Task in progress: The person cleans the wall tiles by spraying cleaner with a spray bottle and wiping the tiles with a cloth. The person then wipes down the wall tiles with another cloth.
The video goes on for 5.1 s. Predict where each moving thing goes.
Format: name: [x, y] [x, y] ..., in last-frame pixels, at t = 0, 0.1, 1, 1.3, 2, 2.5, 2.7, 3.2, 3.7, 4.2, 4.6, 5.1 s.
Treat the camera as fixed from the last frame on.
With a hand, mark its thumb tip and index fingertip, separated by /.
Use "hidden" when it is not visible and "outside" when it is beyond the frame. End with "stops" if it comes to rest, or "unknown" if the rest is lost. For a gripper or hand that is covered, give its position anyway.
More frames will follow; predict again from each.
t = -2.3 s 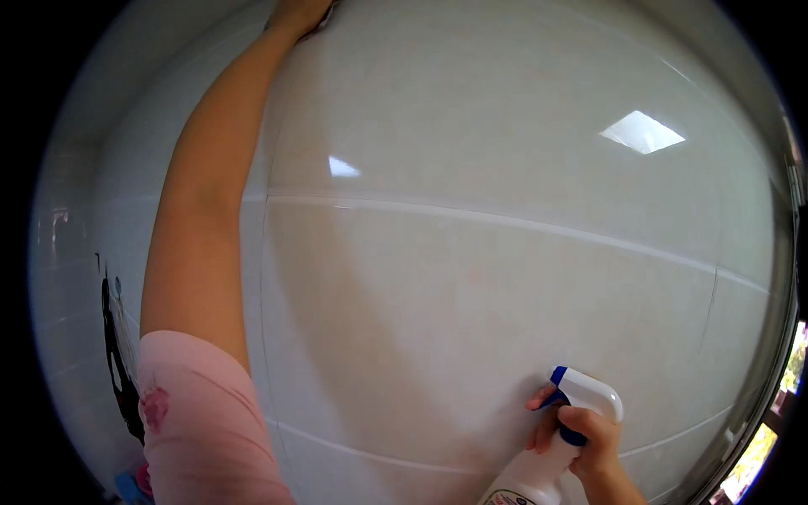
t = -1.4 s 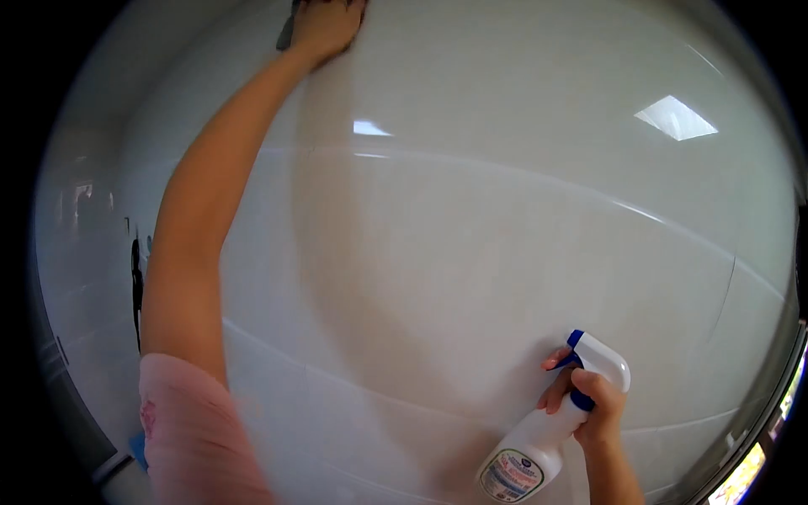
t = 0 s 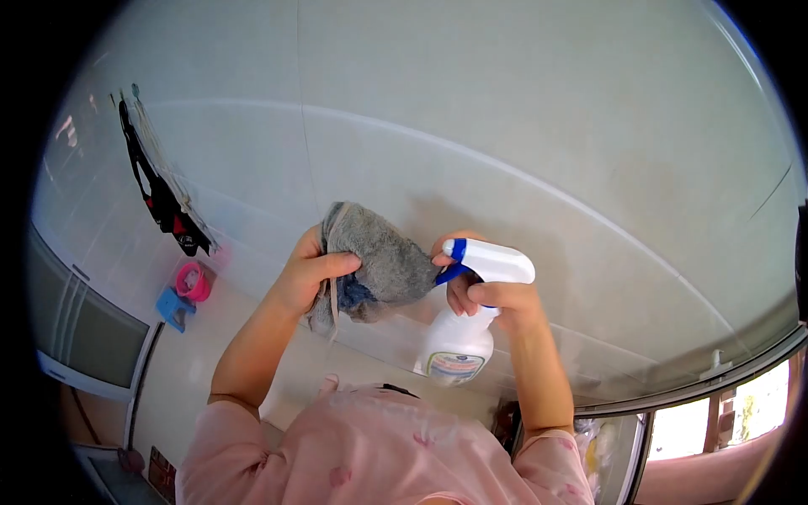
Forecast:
white spray bottle with blue trigger: [467, 321] [468, 324] [393, 291] [363, 323] [515, 328] [619, 298] [625, 281] [633, 211] [635, 206] [644, 207] [640, 205] [647, 198]
gray cloth: [371, 263] [372, 266] [355, 265] [288, 203] hidden hidden hidden hidden hidden hidden hidden hidden
left hand: [348, 260]/[368, 228] [349, 259]/[366, 229] [315, 261]/[326, 244] [274, 190]/[265, 166] unknown
right hand: [474, 304]/[444, 266] [469, 313]/[437, 273] [392, 312]/[378, 280] [357, 329]/[335, 296] [493, 321]/[496, 280] [622, 262]/[620, 221] [649, 239]/[637, 206] [676, 181]/[666, 135] [662, 188]/[661, 144] [649, 182]/[653, 142] [645, 178]/[648, 139] [643, 177]/[647, 133]

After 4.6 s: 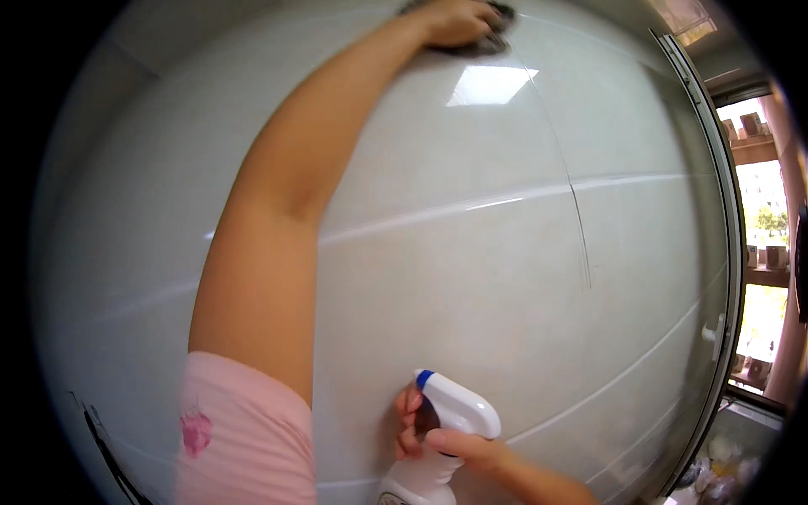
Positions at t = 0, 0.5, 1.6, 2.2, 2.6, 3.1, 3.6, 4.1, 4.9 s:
white spray bottle with blue trigger: [437, 462] [446, 445] [439, 471] [454, 465] [464, 464] [450, 475] [427, 484] outside outside
gray cloth: [467, 28] [334, 8] [391, 31] [222, 77] [511, 37] [486, 29] [109, 183] [529, 107] [133, 295]
left hand: [486, 27]/[485, 27] outside [401, 22]/[410, 9] [245, 49]/[237, 38] [530, 22]/[523, 13] [519, 28]/[512, 16] [121, 149]/[114, 142] [548, 132]/[539, 99] [157, 280]/[132, 261]
right hand: [425, 441]/[411, 406] [428, 437]/[411, 399] [426, 426]/[416, 401] [434, 434]/[421, 406] [441, 436]/[429, 406] [437, 435]/[428, 410] [434, 450]/[417, 417] [394, 473]/[389, 440] outside

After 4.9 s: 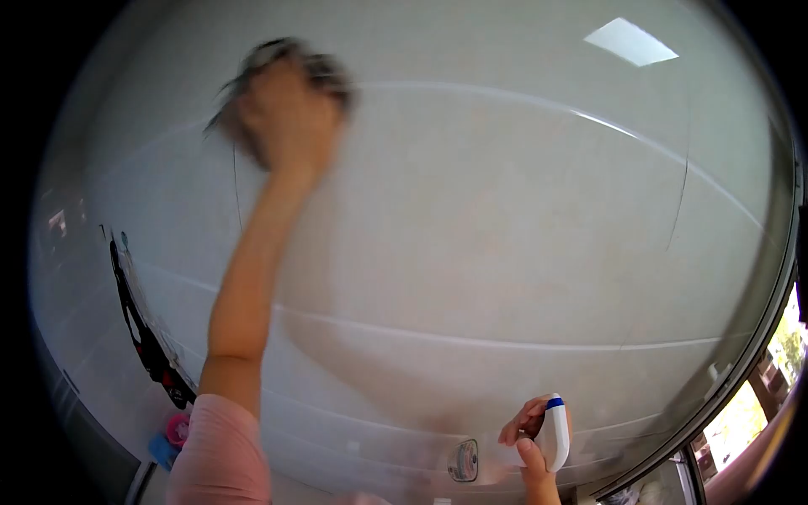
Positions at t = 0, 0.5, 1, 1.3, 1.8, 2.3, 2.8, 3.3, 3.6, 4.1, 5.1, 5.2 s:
white spray bottle with blue trigger: [508, 454] [489, 464] [511, 462] [514, 458] [504, 462] [512, 464] [499, 472] [509, 487] [533, 487] [559, 479] [581, 459] [578, 464]
gray cloth: [280, 96] [631, 197] [294, 232] [559, 254] [454, 314] [382, 318] [505, 362] [327, 391] [521, 377] [656, 57] [720, 113] [722, 144]
left hand: [322, 87]/[292, 63] [634, 245]/[654, 209] [322, 232]/[299, 196] [577, 286]/[588, 256] [464, 343]/[479, 317] [424, 340]/[413, 313] [505, 388]/[512, 368] [366, 389]/[334, 374] [519, 399]/[529, 385] [669, 68]/[673, 48] [734, 110]/[733, 104] [736, 143]/[737, 137]
right hand: [518, 441]/[535, 410] [513, 447]/[523, 412] [515, 445]/[529, 423] [518, 447]/[535, 427] [518, 446]/[530, 426] [531, 449]/[546, 430] [524, 459]/[534, 434] [517, 467]/[532, 448] [531, 472]/[545, 456] [566, 462]/[576, 449] [585, 444]/[598, 433] [586, 447]/[596, 436]

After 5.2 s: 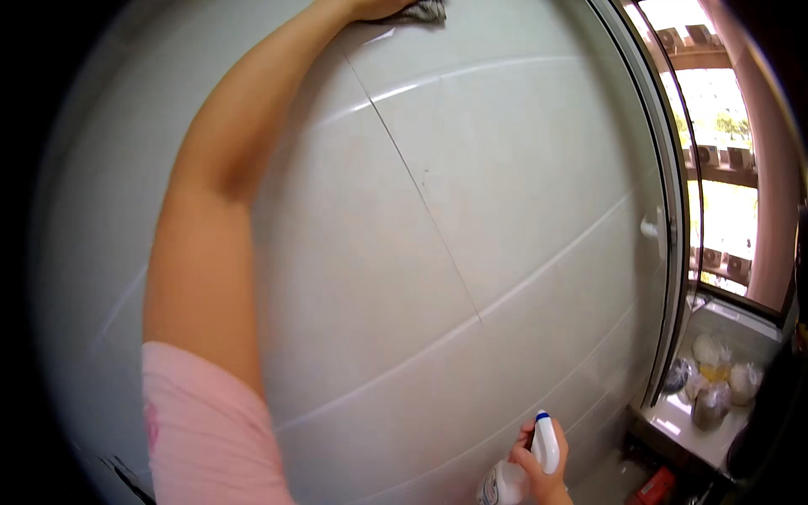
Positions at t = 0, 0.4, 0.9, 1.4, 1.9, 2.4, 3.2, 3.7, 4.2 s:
white spray bottle with blue trigger: [520, 472] [508, 489] [553, 489] outside outside [492, 504] outside outside outside
gray cloth: [412, 13] [481, 270] [480, 344] [514, 423] [504, 344] [282, 439] [267, 436] [339, 461] [499, 425]
left hand: outside [489, 294]/[518, 272] [493, 363]/[512, 337] [515, 432]/[526, 418] [510, 363]/[521, 340] [301, 437]/[283, 419] [285, 440]/[276, 427] [358, 464]/[347, 454] [508, 444]/[519, 426]
right hand: [516, 451]/[528, 428] [499, 477]/[511, 451] [541, 481]/[557, 452] [535, 503]/[553, 477] outside/[530, 480] [482, 493]/[490, 467] outside/[471, 488] outside/[488, 498] outside/[530, 504]

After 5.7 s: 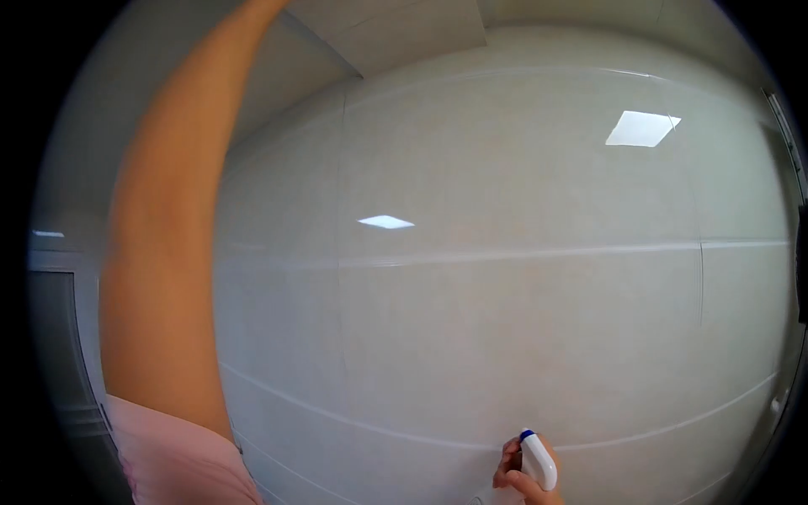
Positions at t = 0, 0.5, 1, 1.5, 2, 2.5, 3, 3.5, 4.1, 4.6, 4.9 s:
white spray bottle with blue trigger: [520, 480] [509, 482] [511, 475] [514, 468] [528, 504] outside outside outside outside outside outside
gray cloth: hidden [382, 32] [414, 46] [442, 60] [391, 168] outside [577, 437] outside outside [438, 493] outside
left hand: outside [395, 39]/[413, 17] unknown
right hand: [503, 479]/[511, 451] [503, 463]/[503, 434] unknown

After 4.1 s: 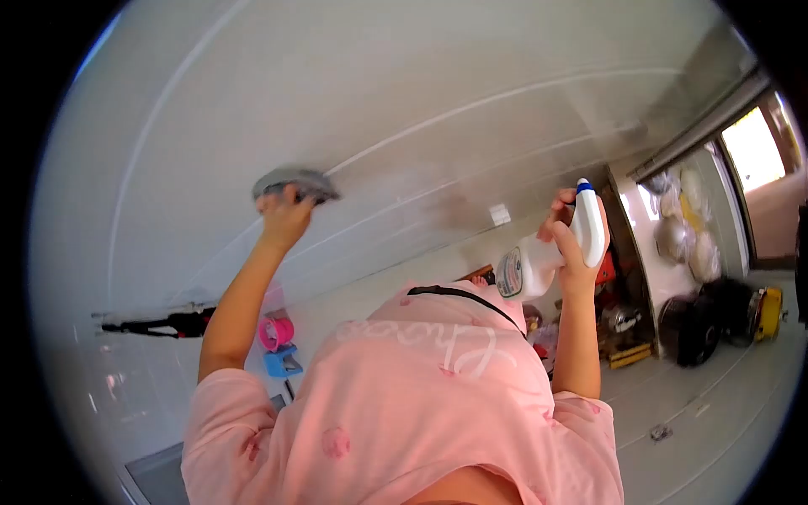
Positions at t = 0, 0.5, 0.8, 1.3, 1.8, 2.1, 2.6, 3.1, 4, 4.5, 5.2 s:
white spray bottle with blue trigger: [547, 252] [511, 225] [524, 227] [554, 242] [530, 270] [479, 321] [432, 382] [380, 430] [362, 458] stops
gray cloth: [295, 187] [253, 170] [290, 197] [271, 212] [300, 223] [321, 225] [330, 224] [392, 346] [410, 422] [410, 409] [425, 432]
pink cloth: hidden hidden hidden hidden hidden hidden [445, 428] [445, 428] [445, 428] [445, 428] [384, 428]
left hand: [307, 203]/[313, 200] [275, 189]/[278, 178] [302, 211]/[307, 203] [283, 220]/[285, 211] [310, 232]/[307, 224] [333, 223]/[329, 220] [340, 227]/[339, 217] [395, 338]/[403, 343] [417, 425]/[421, 426] [419, 412]/[420, 412] [421, 425]/[432, 431]
right hand: [555, 226]/[565, 196] [507, 197]/[514, 163] [521, 198]/[529, 175] [567, 218]/[580, 206] [537, 255]/[553, 248] [484, 307]/[495, 308] [425, 372]/[438, 378] [381, 424]/[391, 432] [367, 457]/[360, 470] [371, 437]/[374, 447] [381, 439]/[383, 441]

